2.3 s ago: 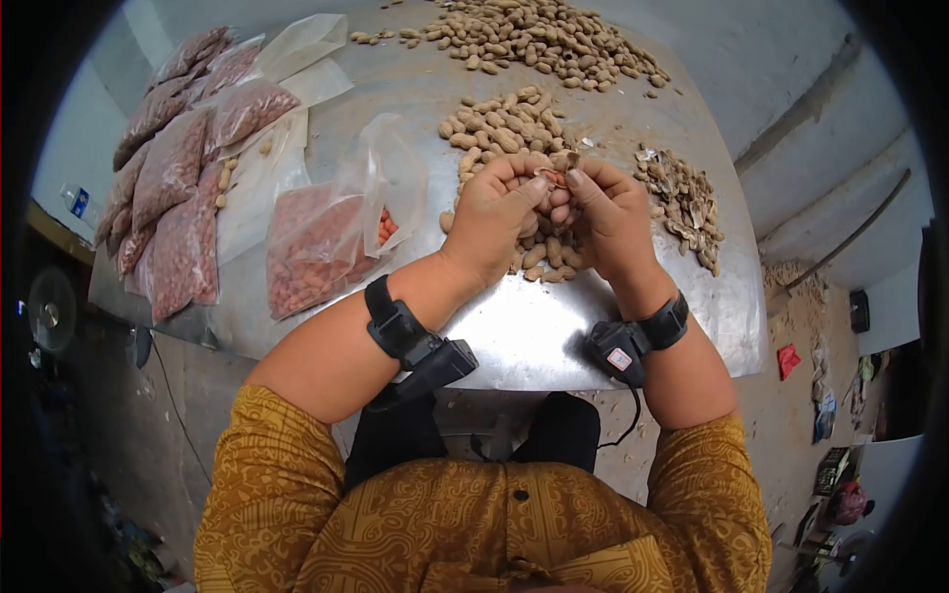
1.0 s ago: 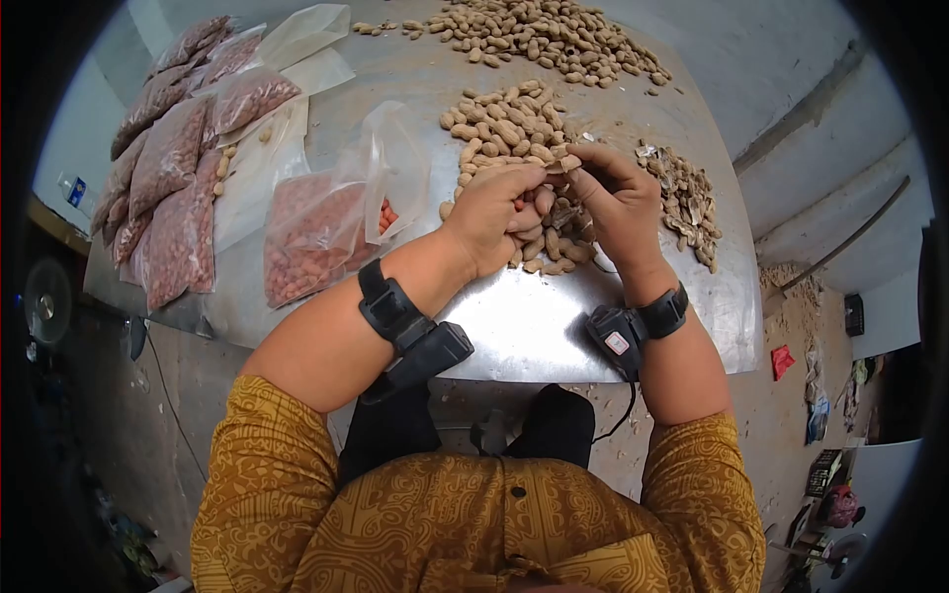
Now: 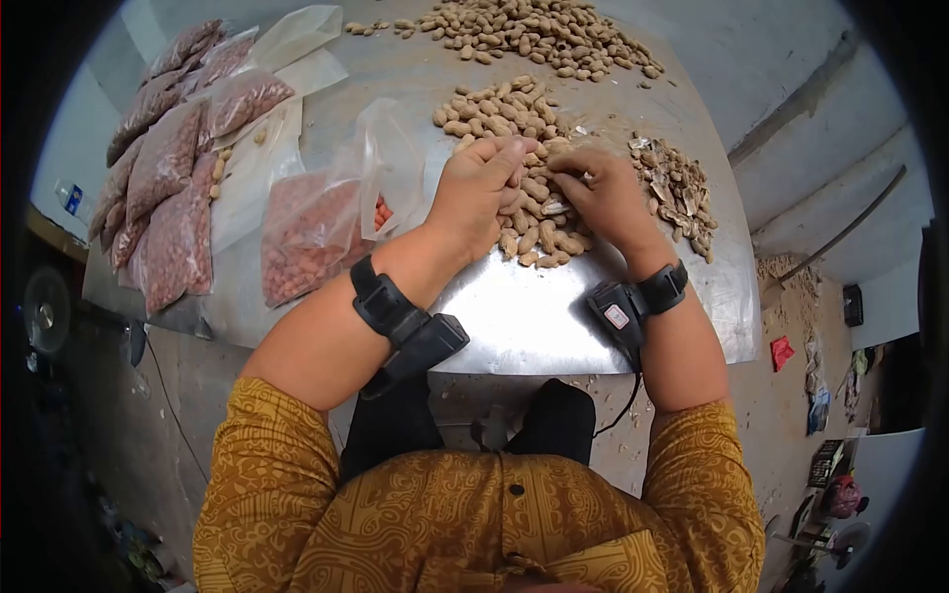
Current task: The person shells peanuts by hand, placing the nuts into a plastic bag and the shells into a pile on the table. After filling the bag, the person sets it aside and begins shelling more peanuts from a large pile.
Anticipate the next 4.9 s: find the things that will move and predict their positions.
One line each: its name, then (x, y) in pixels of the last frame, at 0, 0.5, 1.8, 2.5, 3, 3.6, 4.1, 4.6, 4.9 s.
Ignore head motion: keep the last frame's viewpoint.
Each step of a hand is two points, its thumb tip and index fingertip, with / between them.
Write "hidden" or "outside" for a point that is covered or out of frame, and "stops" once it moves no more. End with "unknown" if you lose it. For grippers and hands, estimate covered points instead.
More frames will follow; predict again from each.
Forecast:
peanut pod: hidden (561, 158) (543, 151) (537, 177) hidden hidden hidden hidden hidden
handful of red peanut kernels: hidden hidden hidden (511, 185) (504, 180) (508, 173) (511, 167) (518, 166) hidden
left hand: (518, 143)/(533, 148) (547, 164)/(554, 156) (533, 152)/(540, 165) (513, 161)/(524, 170) (515, 151)/(535, 157) (519, 149)/(537, 154) (546, 165)/(548, 151) (552, 169)/(561, 156) (543, 158)/(546, 164)
right hand: (562, 178)/(557, 166) (572, 165)/(570, 151) (567, 153)/(552, 142) (542, 189)/(533, 165) (636, 143)/(639, 124) (571, 164)/(561, 144) (558, 165)/(555, 155) (559, 164)/(546, 157) (549, 170)/(539, 173)

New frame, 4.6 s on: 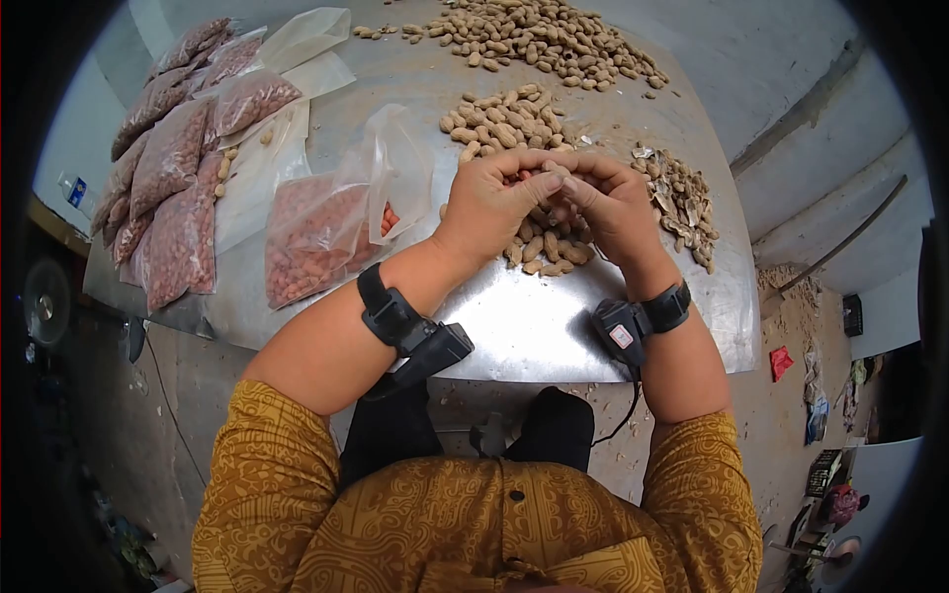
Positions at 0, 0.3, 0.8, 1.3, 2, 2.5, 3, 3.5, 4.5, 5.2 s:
peanut pod: (556, 169) (550, 165) (554, 165) (554, 165) (590, 149) hidden hidden hidden hidden hidden
peanut pod: hidden hidden hidden hidden hidden (579, 196) (569, 166) (568, 175) (556, 167) (539, 176)
left hand: (559, 179)/(567, 166) (550, 168)/(553, 173) (542, 161)/(551, 168) (530, 156)/(553, 157) (535, 166)/(553, 163) (523, 150)/(540, 165) (546, 169)/(555, 161) (559, 177)/(564, 162) (547, 167)/(550, 166) (528, 163)/(534, 175)
right hand: (566, 174)/(553, 167) (556, 180)/(546, 182) (568, 166)/(551, 175) (564, 175)/(556, 164) (604, 158)/(600, 149) (595, 197)/(591, 182) (588, 177)/(578, 161) (581, 184)/(567, 171) (564, 170)/(553, 180) (546, 190)/(548, 165)

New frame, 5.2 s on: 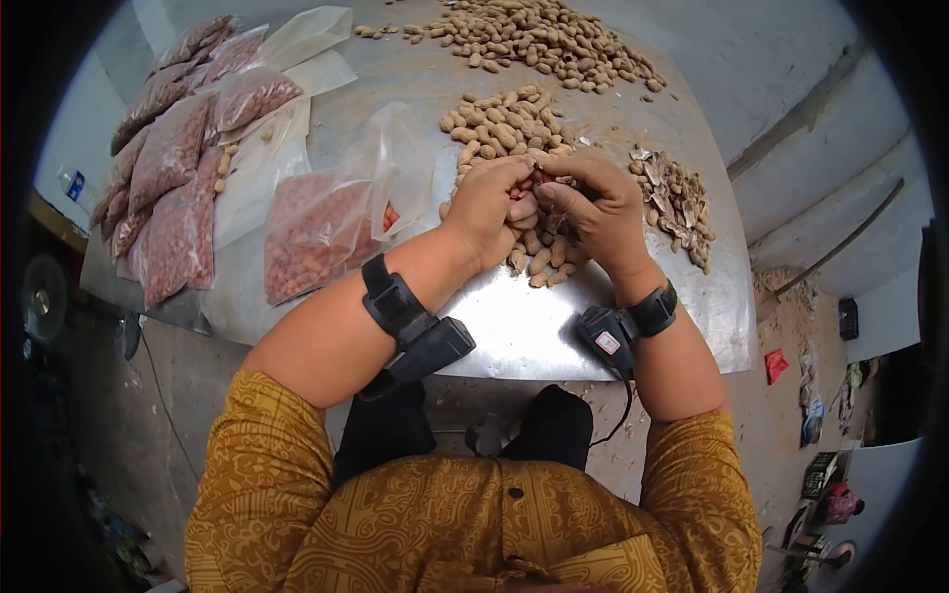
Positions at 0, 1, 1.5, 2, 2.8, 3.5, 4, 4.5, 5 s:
peanut pod: hidden hidden hidden hidden hidden (567, 195) (573, 169) (568, 179) (569, 177)
left hand: (528, 162)/(534, 174) (526, 159)/(544, 159) (603, 184)/(594, 201) (398, 184)/(389, 173) (392, 150)/(408, 153) (572, 209)/(583, 182) (564, 178)/(562, 158) (569, 183)/(567, 167) (562, 175)/(565, 174)
right hand: (546, 189)/(548, 164) (649, 150)/(656, 138) (644, 154)/(650, 137) (632, 159)/(634, 143) (626, 162)/(627, 147) (585, 206)/(571, 188) (583, 175)/(582, 149) (578, 189)/(570, 163) (571, 190)/(565, 162)

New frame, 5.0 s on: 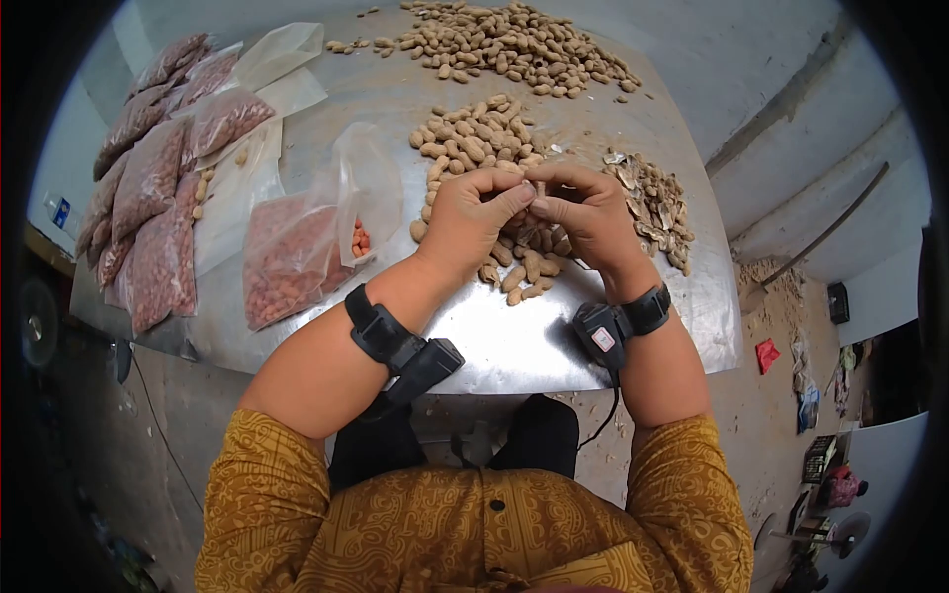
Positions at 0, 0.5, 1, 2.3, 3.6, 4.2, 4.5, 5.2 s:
peanut pod: hidden hidden hidden hidden hidden hidden (508, 231) (533, 183)
left hand: (528, 189)/(532, 187) (512, 177)/(530, 172) (516, 198)/(538, 184) (496, 174)/(509, 153) (397, 178)/(410, 192) (506, 153)/(525, 158) (504, 165)/(521, 161) (522, 182)/(529, 170)
right hand: (538, 203)/(531, 175) (543, 189)/(546, 161) (532, 199)/(526, 173) (581, 172)/(585, 138) (595, 172)/(597, 146) (544, 236)/(542, 216) (521, 234)/(516, 221) (540, 196)/(535, 177)

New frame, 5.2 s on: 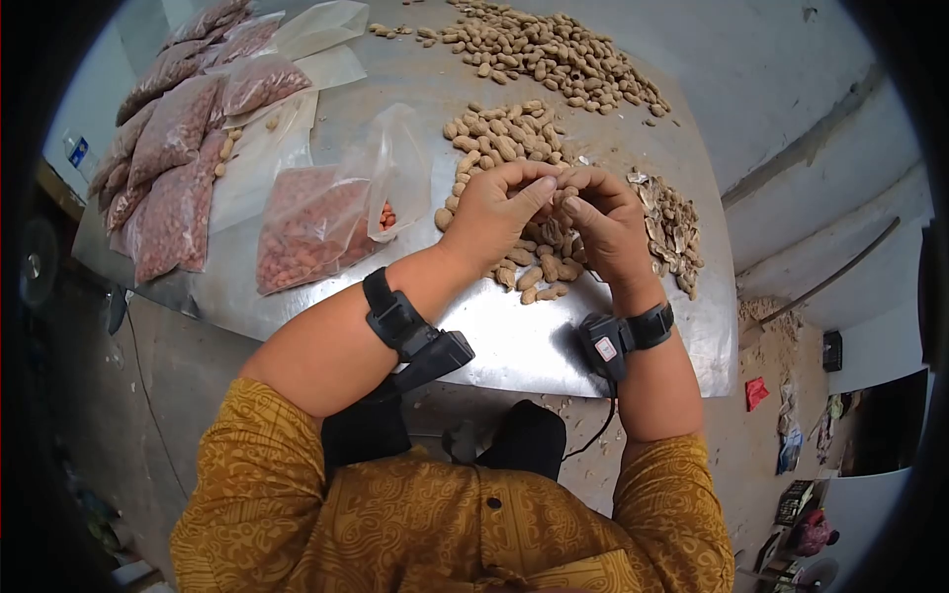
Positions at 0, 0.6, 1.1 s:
left hand: (555, 186)/(562, 175) (572, 213)/(567, 176) (562, 195)/(560, 180)

